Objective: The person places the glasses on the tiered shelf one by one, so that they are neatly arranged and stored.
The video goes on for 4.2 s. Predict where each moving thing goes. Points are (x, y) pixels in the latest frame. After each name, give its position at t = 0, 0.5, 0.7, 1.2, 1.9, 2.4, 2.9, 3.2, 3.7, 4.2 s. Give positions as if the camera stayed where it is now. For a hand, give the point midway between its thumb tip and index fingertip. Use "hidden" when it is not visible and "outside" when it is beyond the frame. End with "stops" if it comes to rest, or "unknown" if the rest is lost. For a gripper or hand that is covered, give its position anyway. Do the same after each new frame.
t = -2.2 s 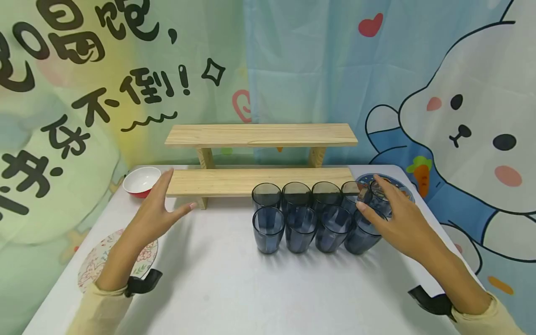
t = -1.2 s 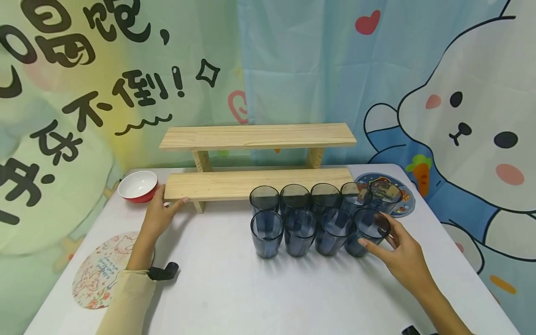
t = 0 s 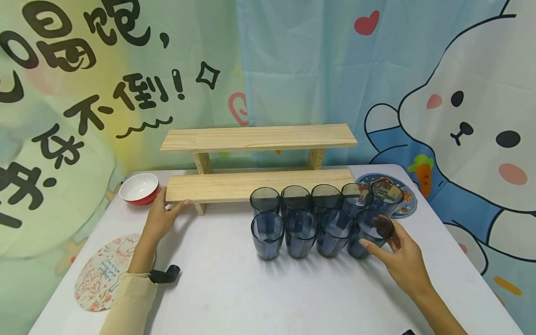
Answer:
dark blue translucent glass: (368, 234) (383, 216) (387, 199) (372, 150) (346, 114) stops
right hand: (374, 224) (390, 205) (393, 189) (375, 143) (350, 112) (345, 109) (346, 104) (361, 102) (378, 155) (348, 218)

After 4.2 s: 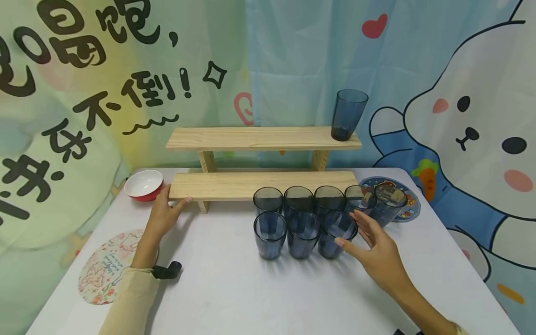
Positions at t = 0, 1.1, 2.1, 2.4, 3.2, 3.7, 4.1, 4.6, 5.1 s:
dark blue translucent glass: (337, 234) (337, 235) (342, 179) (329, 134) (313, 114) stops
right hand: (351, 220) (343, 223) (349, 166) (336, 123) (316, 108) (315, 107) (322, 104) (326, 125) (320, 206)

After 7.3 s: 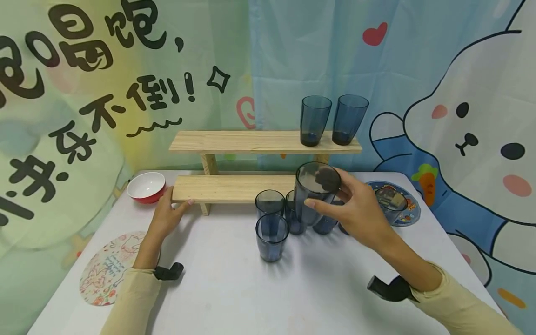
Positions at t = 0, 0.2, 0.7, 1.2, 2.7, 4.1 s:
dark blue translucent glass: (316, 193) (311, 165) (291, 128) (285, 121) stops
right hand: (318, 184) (313, 155) (294, 125) (287, 119) (289, 125) (281, 229)

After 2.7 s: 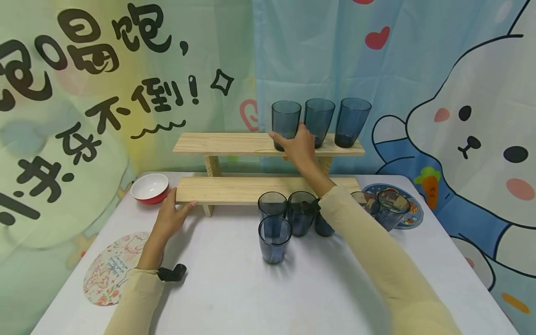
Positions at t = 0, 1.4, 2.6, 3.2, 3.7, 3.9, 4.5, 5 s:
dark blue translucent glass: (275, 239) (275, 240) (276, 239) (273, 218) (252, 160) (245, 144) (244, 125) (246, 123)
right hand: (292, 127) (283, 231) (281, 231) (277, 210) (257, 156) (251, 145) (247, 117) (250, 113)

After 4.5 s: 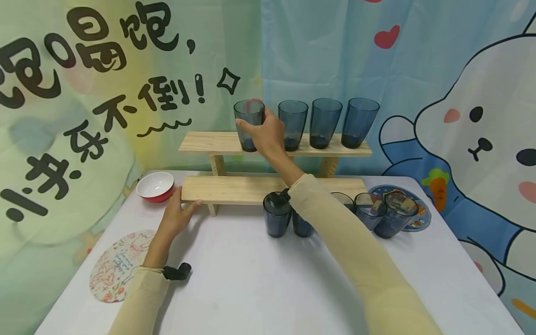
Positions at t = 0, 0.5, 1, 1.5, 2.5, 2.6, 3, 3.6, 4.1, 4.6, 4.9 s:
dark blue translucent glass: (396, 214) (396, 214) (396, 214) (396, 214) (397, 213) (397, 214) (397, 214) (416, 192) (367, 157) (272, 154) (241, 151)
right hand: (253, 117) (257, 112) (261, 121) (294, 150) (402, 205) (402, 207) (401, 208) (418, 187) (368, 154) (277, 148) (247, 151)

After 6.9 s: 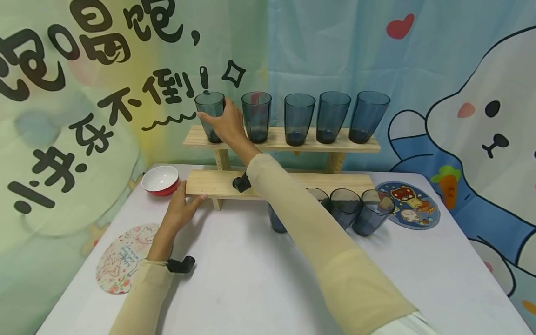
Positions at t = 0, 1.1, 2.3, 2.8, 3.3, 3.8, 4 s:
dark blue translucent glass: (373, 212) (373, 212) (374, 213) (389, 195) (377, 172) (370, 172) (371, 171)
right hand: (221, 106) (343, 170) (379, 203) (396, 185) (381, 163) (374, 161) (376, 160)

